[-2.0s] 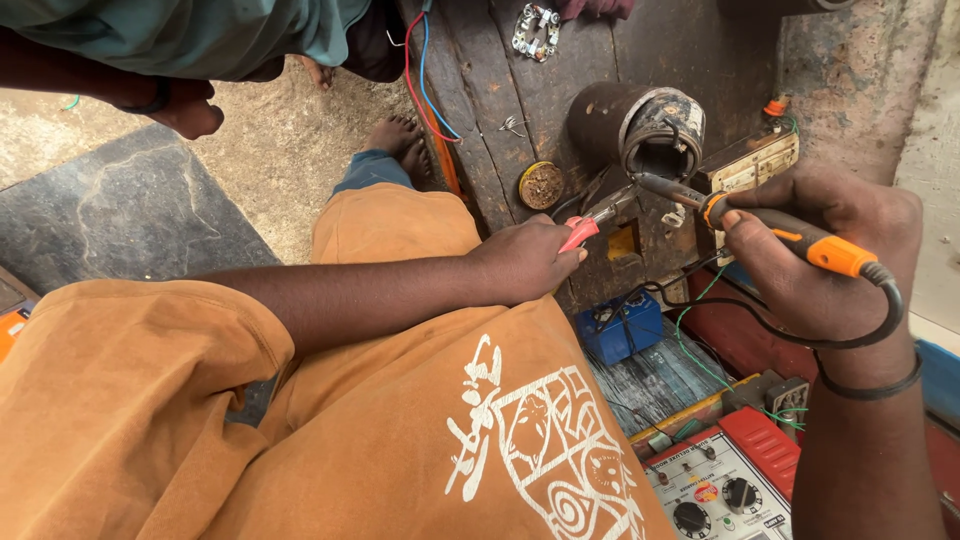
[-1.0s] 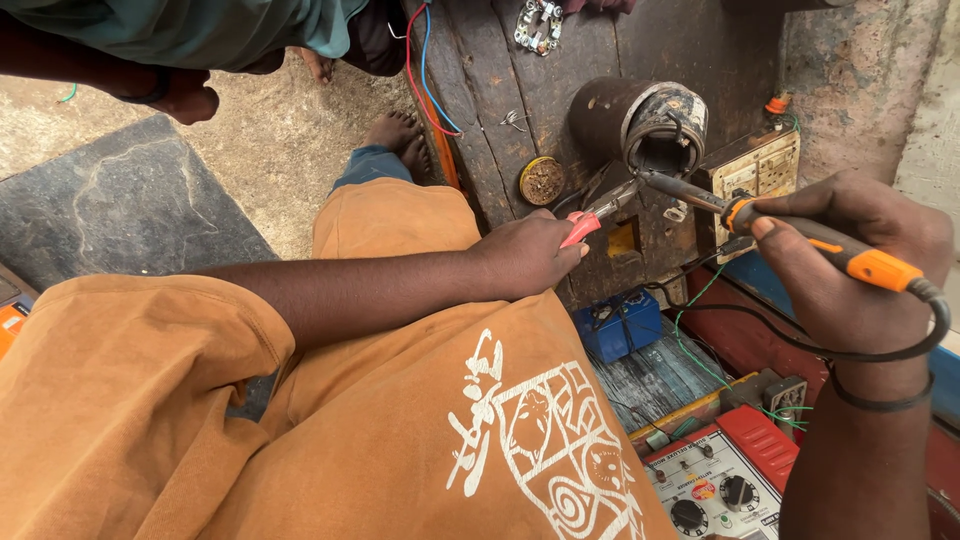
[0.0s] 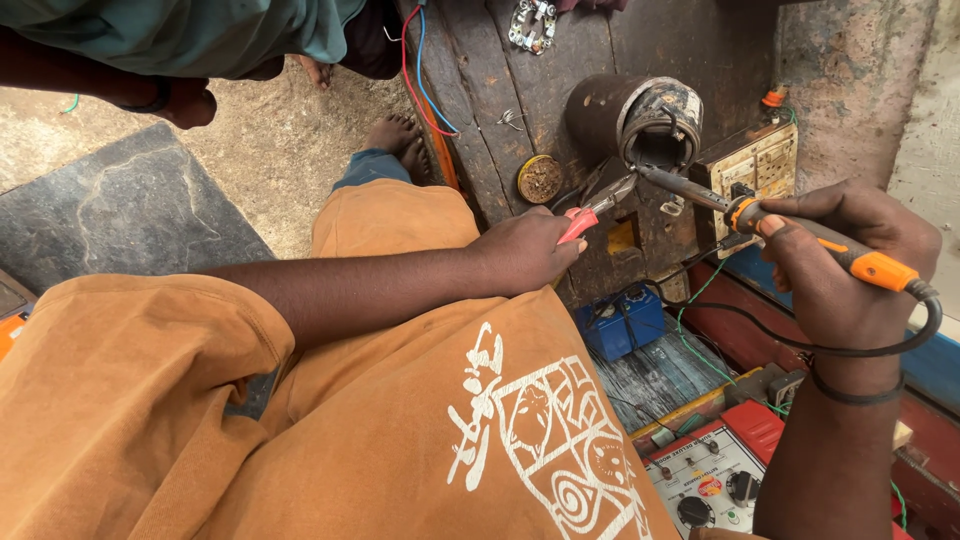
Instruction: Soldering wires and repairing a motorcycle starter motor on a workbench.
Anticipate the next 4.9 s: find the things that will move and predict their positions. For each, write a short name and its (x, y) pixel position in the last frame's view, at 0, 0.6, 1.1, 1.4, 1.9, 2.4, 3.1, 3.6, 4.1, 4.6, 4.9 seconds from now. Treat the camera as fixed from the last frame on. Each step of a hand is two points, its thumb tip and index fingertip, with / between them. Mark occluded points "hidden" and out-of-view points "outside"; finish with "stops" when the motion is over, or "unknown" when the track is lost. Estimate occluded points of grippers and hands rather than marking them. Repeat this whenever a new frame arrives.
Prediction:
orange and grey soldering iron: (753, 218) (752, 216) (747, 215) (747, 216) (753, 223) (758, 242) (776, 247) (765, 243) (759, 242) (776, 245) (761, 244)
left hand: (580, 250)/(560, 243) (581, 250)/(562, 243) (581, 249)/(562, 241) (582, 248)/(563, 242) (580, 246)/(556, 244) (572, 250)/(538, 253) (576, 247)/(538, 252) (578, 247)/(543, 258) stops
right hand: (777, 212)/(779, 198) (773, 210)/(780, 196) (766, 213)/(773, 197) (768, 217)/(773, 202) (766, 225)/(771, 217) (762, 246)/(765, 239) (782, 251)/(786, 245) (771, 246)/(773, 241) (765, 248)/(770, 237) (783, 248)/(783, 236) (768, 248)/(768, 238)

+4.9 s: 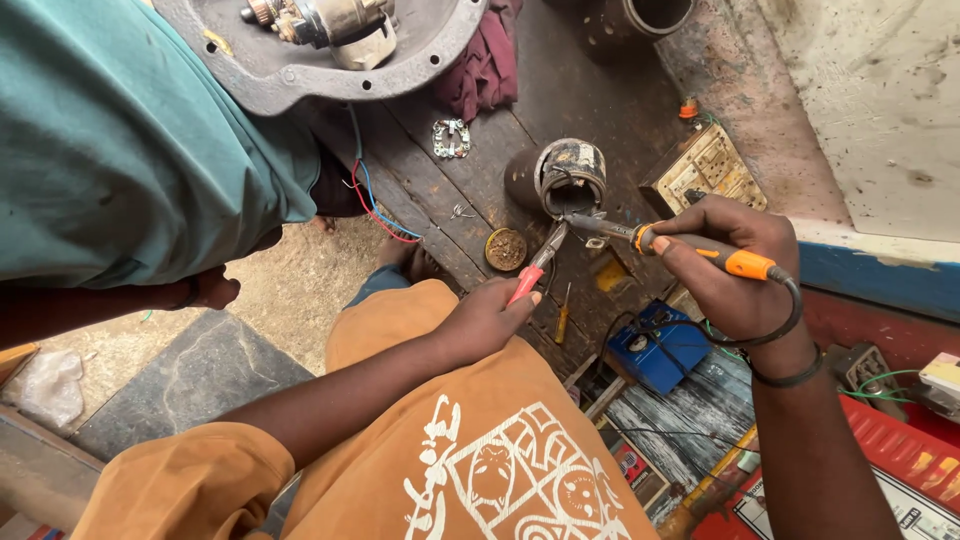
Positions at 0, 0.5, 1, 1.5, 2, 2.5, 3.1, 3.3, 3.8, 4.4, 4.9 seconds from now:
orange and grey soldering iron: (655, 240) (654, 242) (623, 255) (591, 272) (556, 300) (551, 296) (579, 296) (566, 302) (584, 299) (560, 300) (549, 302)
right hand: (661, 241)/(660, 232) (660, 245)/(661, 237) (623, 258)/(633, 247) (588, 277)/(597, 265) (547, 318)/(557, 299) (540, 311)/(551, 296) (574, 307)/(590, 296) (554, 316)/(570, 304) (581, 305)/(595, 296) (550, 313)/(564, 302) (535, 320)/(544, 304)

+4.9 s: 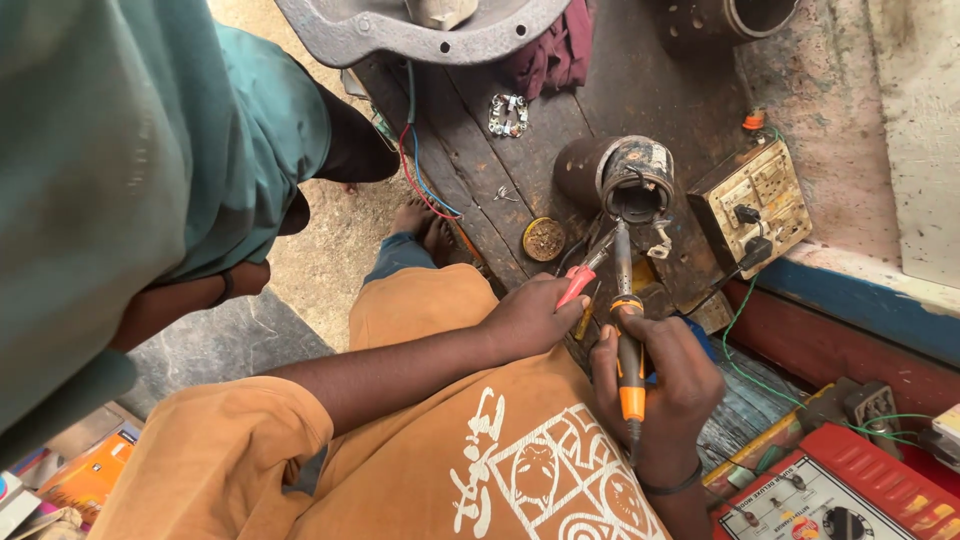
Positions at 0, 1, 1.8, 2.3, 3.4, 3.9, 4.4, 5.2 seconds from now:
orange and grey soldering iron: (629, 314) (660, 311) (890, 371) (834, 376) (719, 417) (713, 337) (714, 330) (897, 375)
red-handled pliers: (582, 276) (580, 279) (585, 276) (612, 275) (614, 280) (611, 285) (610, 284) (606, 295)
left hand: (583, 303)/(572, 305) (583, 305)/(568, 310) (589, 302)/(560, 311) (616, 302)/(591, 319) (620, 307)/(596, 324) (618, 314)/(597, 316) (617, 313)/(597, 314) (603, 331)/(581, 329)
right hand: (609, 330)/(624, 315) (650, 318)/(660, 309) (931, 418)/(903, 413) (865, 413)/(851, 403) (749, 443)/(716, 436) (713, 354)/(725, 347) (716, 347)/(726, 341) (918, 430)/(911, 403)

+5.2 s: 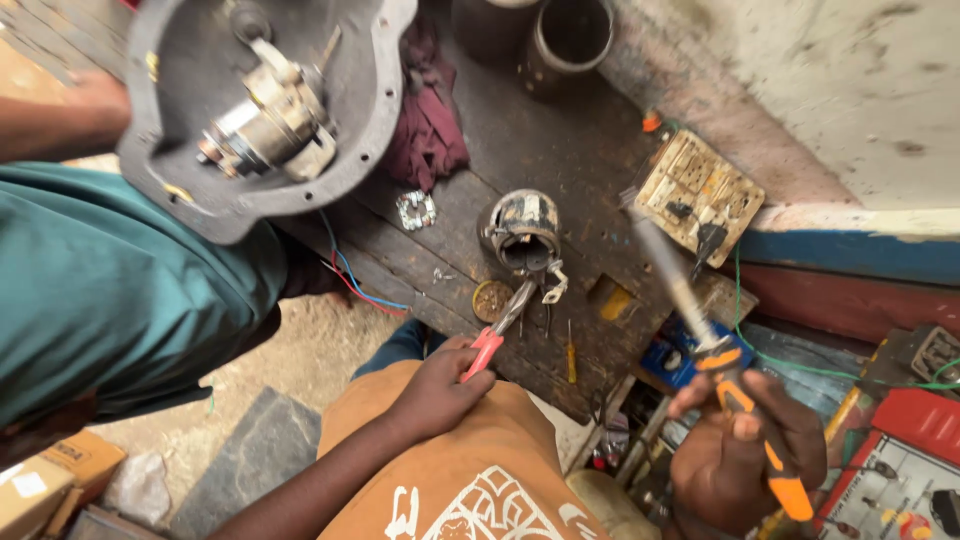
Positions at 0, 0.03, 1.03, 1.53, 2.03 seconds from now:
orange and grey soldering iron: (718, 357) (740, 351) (503, 410) (645, 95) (584, 96)
red-handled pliers: (489, 341) (489, 341) (344, 459) (346, 481) hidden
left hand: (490, 377)/(477, 380) (490, 378)/(479, 378) (356, 456)/(349, 474) (365, 475)/(362, 491) unknown
right hand: (743, 417)/(747, 383) (755, 409)/(765, 373) (570, 432)/(562, 419) (629, 132)/(631, 108) (604, 143)/(581, 112)

